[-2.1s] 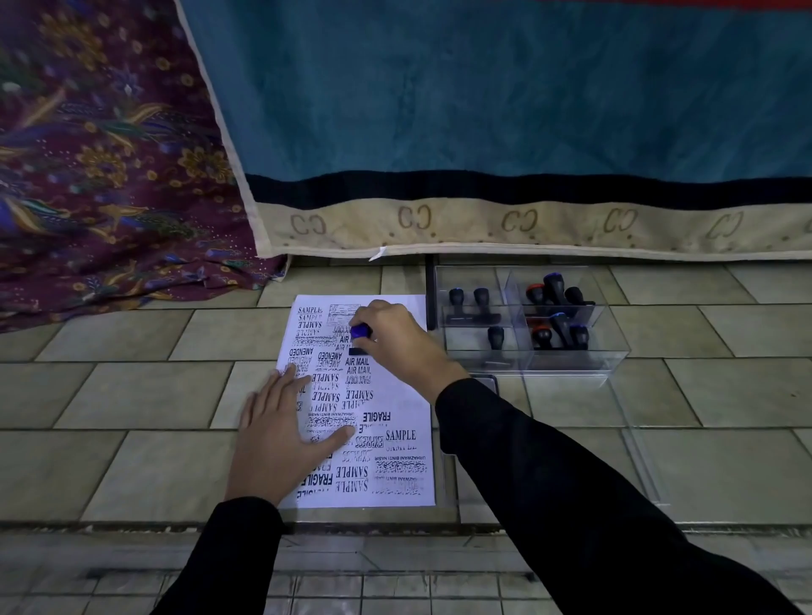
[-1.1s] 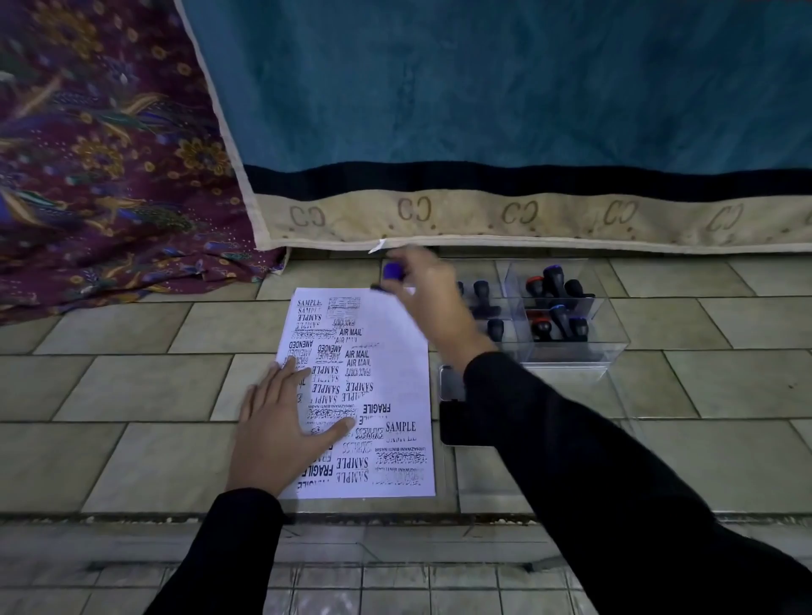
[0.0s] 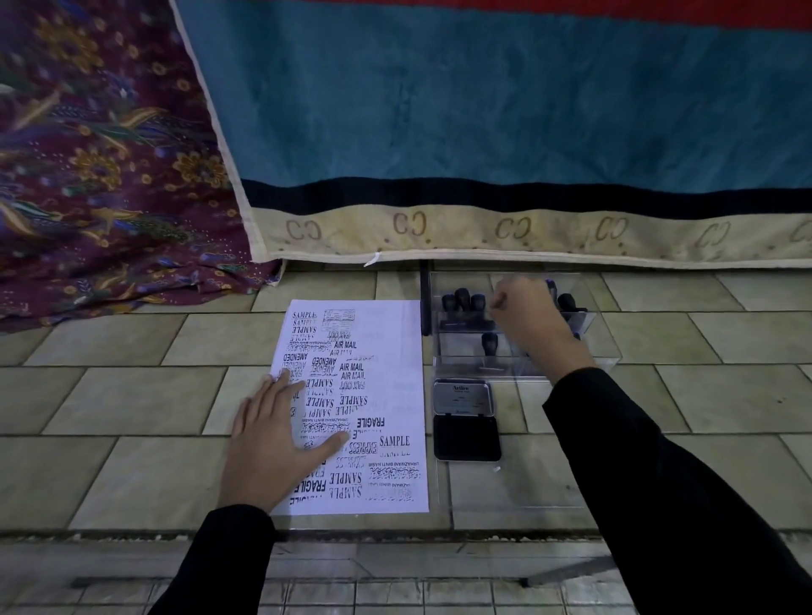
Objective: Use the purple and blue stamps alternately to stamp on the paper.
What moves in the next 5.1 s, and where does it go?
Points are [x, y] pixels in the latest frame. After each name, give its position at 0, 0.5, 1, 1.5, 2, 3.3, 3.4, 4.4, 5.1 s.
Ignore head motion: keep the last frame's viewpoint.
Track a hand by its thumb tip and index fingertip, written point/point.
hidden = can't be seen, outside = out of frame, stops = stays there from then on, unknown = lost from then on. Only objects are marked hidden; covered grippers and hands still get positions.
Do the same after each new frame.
indigo-topped stamp with round sticker: [490, 344] [488, 344] [474, 361] [464, 415] [469, 419] [364, 336] [364, 337] [469, 417] [469, 414]
right hand: [503, 307]/[499, 315] [483, 333]/[481, 320] [473, 372]/[468, 347] [459, 422]/[449, 401] [459, 428]/[454, 408] [361, 334]/[364, 328] [362, 333]/[365, 328] [459, 424]/[456, 401] [458, 423]/[456, 404]

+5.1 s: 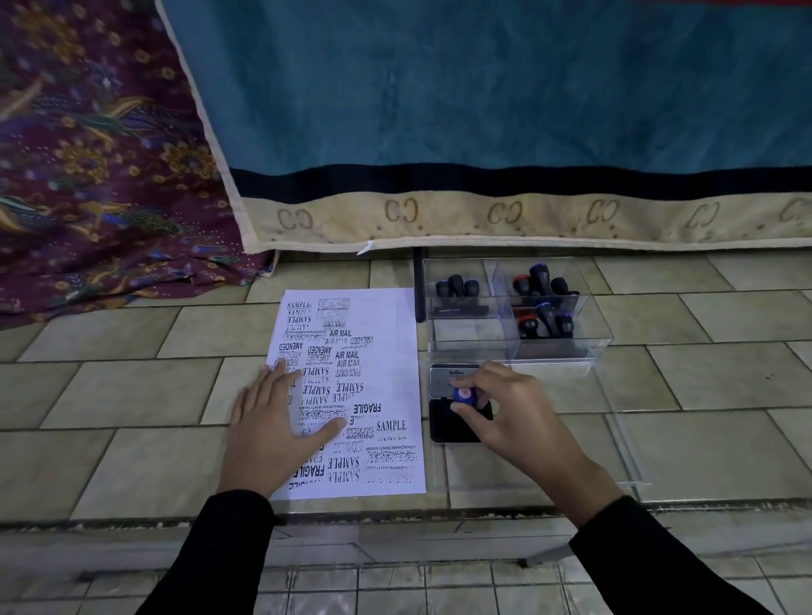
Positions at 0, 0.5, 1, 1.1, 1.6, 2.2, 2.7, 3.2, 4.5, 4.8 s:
indigo-topped stamp with round sticker: [463, 397] [365, 307] [361, 314] [363, 313] [363, 317] [476, 248] [465, 281] stops
bright blue-topped stamp with round sticker: [547, 317] [547, 317] [547, 317] [547, 317] [547, 317] [547, 317] [547, 317] [549, 307] [460, 394] [457, 401]
right hand: [453, 406]/[451, 387] [361, 305]/[360, 294] [358, 310]/[357, 300] [360, 312]/[359, 301] [363, 318]/[363, 312] [467, 245]/[472, 239] [462, 273]/[469, 276] [541, 310]/[551, 308] [456, 400]/[451, 384] [454, 407]/[448, 395]

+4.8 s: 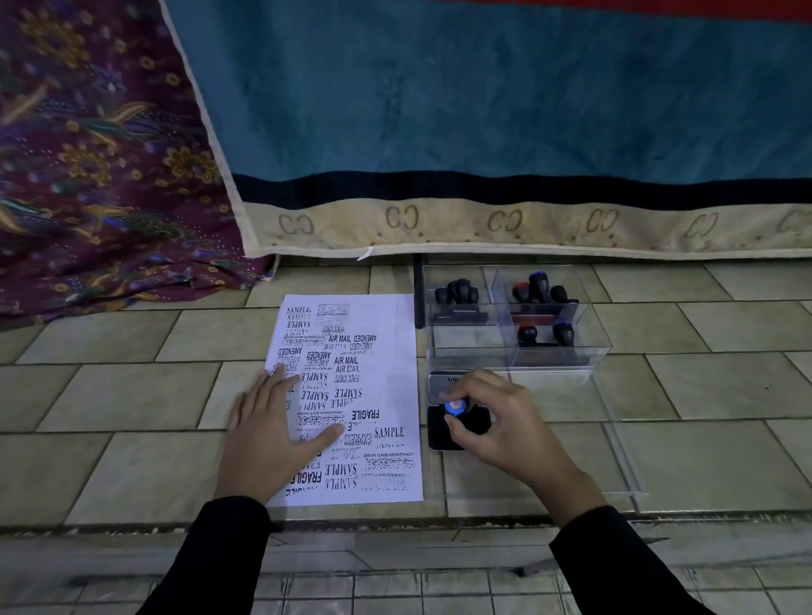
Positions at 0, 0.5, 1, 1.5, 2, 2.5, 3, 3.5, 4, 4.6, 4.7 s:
bright blue-topped stamp with round sticker: [455, 408] [425, 349] [355, 309] [355, 315] [444, 344] [463, 402] [456, 409] [449, 375] [361, 309] [358, 314] [356, 315]
right hand: [452, 414]/[447, 402] [425, 352]/[422, 333] [357, 305]/[350, 296] [360, 314]/[354, 306] [439, 349]/[440, 330] [455, 407]/[456, 391] [446, 414]/[453, 403] [439, 383]/[445, 365] [370, 306]/[365, 306] [365, 308]/[357, 308] [365, 310]/[359, 313]

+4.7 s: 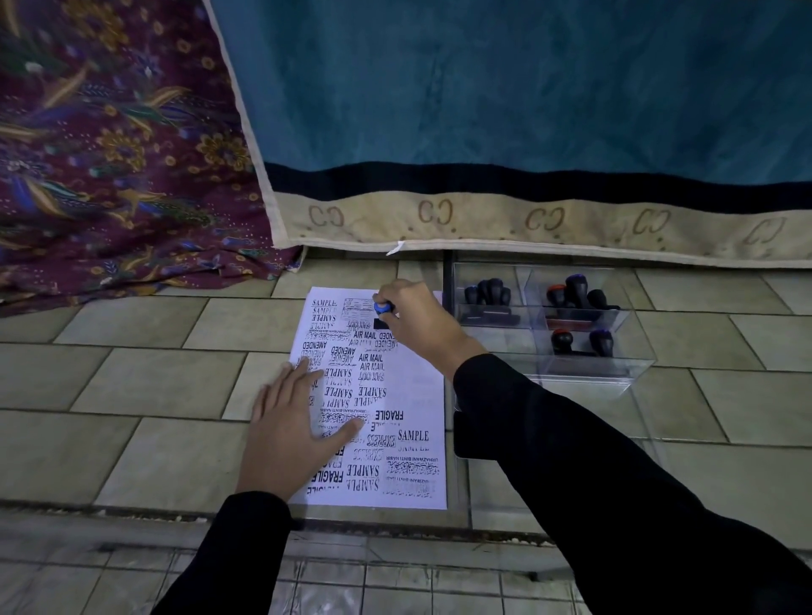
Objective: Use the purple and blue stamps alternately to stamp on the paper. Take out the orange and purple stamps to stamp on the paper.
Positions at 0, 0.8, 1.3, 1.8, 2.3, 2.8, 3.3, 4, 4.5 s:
bright blue-topped stamp with round sticker: [383, 312] [385, 309] [506, 287] [485, 336] [480, 344] stops
orange-topped black stamp: [562, 340] [562, 340] [562, 340] [562, 340] [562, 340] [562, 338] [564, 308] [493, 419] [494, 421]
right hand: [392, 307]/[386, 310] [394, 304]/[387, 302] [501, 288]/[503, 275] [484, 334]/[482, 327] [595, 318]/[577, 316] [556, 335]/[560, 336] [558, 307]/[571, 278] [480, 427]/[484, 404] [482, 426]/[493, 413]

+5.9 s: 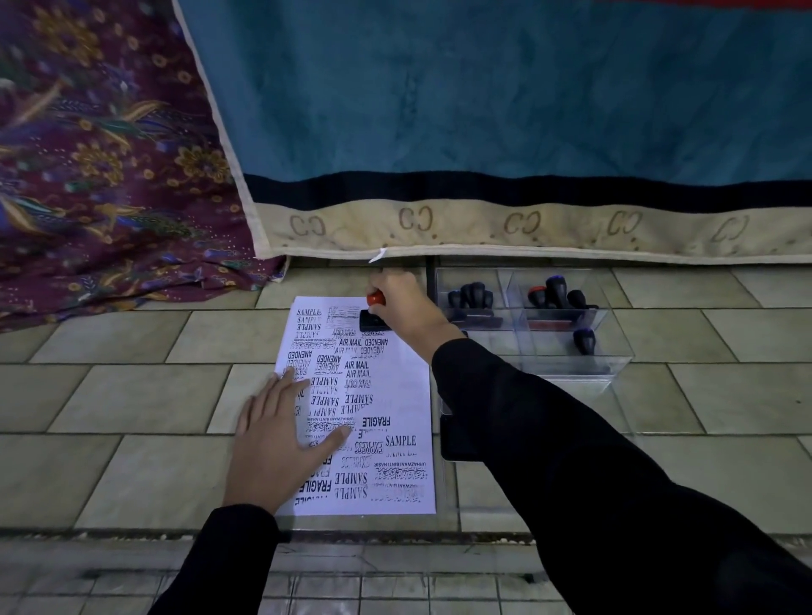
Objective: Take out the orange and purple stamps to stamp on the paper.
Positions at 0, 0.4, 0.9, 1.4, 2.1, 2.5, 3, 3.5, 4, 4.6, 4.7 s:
orange-topped black stamp: [376, 307] [410, 256] [476, 408] [477, 419] [478, 421] [481, 430] [473, 412] [395, 289] [379, 290] stops
right hand: [375, 304]/[374, 296] [406, 252]/[413, 227] [463, 416]/[464, 392] [464, 426]/[463, 403] [467, 430]/[470, 413] [472, 447]/[475, 423] [460, 419]/[456, 395] [388, 290]/[387, 279] [376, 291]/[375, 281] stops

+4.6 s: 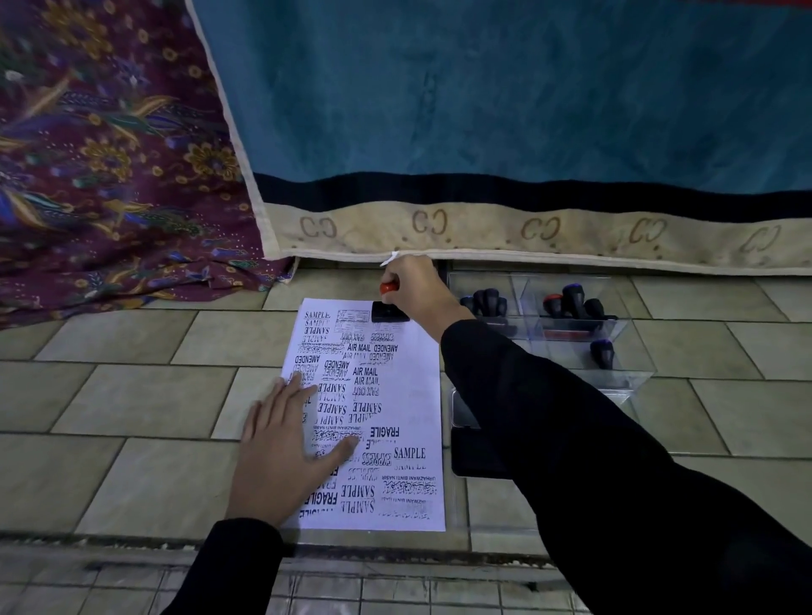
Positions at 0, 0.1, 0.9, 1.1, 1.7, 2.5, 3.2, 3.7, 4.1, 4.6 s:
orange-topped black stamp: [390, 295] [388, 295] [391, 298] [397, 278] [521, 339] [517, 350] [517, 357] stops
bright purple-topped black stamp: [603, 354] [603, 354] [603, 354] [603, 354] [603, 354] [603, 354] [601, 351] [535, 368] [490, 438] [493, 434]
right hand: [388, 298]/[387, 291] [388, 297]/[387, 288] [391, 304]/[389, 293] [395, 280]/[395, 262] [516, 331]/[518, 323] [515, 331]/[514, 332] [600, 340]/[597, 332] [516, 363]/[526, 343] [468, 446]/[469, 422] [479, 440]/[475, 407]

